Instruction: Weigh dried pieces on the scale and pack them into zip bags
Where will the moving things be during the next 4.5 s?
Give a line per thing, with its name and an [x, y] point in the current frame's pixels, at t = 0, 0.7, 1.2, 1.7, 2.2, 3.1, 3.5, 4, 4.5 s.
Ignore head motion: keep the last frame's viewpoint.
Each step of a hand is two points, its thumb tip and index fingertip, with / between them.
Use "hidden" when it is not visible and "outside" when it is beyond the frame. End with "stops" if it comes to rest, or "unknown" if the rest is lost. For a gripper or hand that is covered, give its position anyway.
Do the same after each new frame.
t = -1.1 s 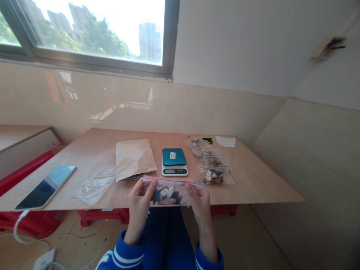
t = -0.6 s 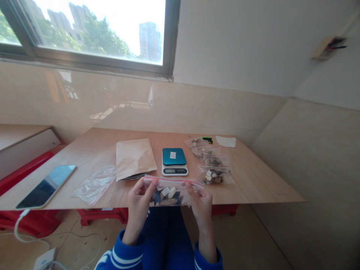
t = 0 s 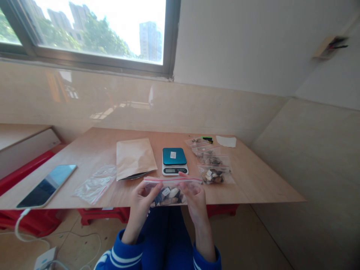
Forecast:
clear zip bag of dried pieces: [171, 193] [172, 192] [170, 194] [169, 194] [170, 194] [168, 195] [174, 197] [217, 176] [221, 177]
left hand: [162, 184]/[161, 183] [165, 187]/[164, 183] [167, 187]/[164, 189] [164, 186]/[162, 185] [167, 185]/[165, 185] [167, 186]/[165, 186] [162, 182]/[169, 190] [144, 175]/[148, 176] [134, 172]/[138, 164]
right hand: [180, 182]/[178, 179] [181, 183]/[180, 179] [174, 185]/[173, 186] [175, 183]/[174, 184] [175, 182]/[173, 183] [170, 184]/[168, 185] [190, 178]/[181, 191] [232, 162]/[238, 163] [216, 174]/[222, 170]

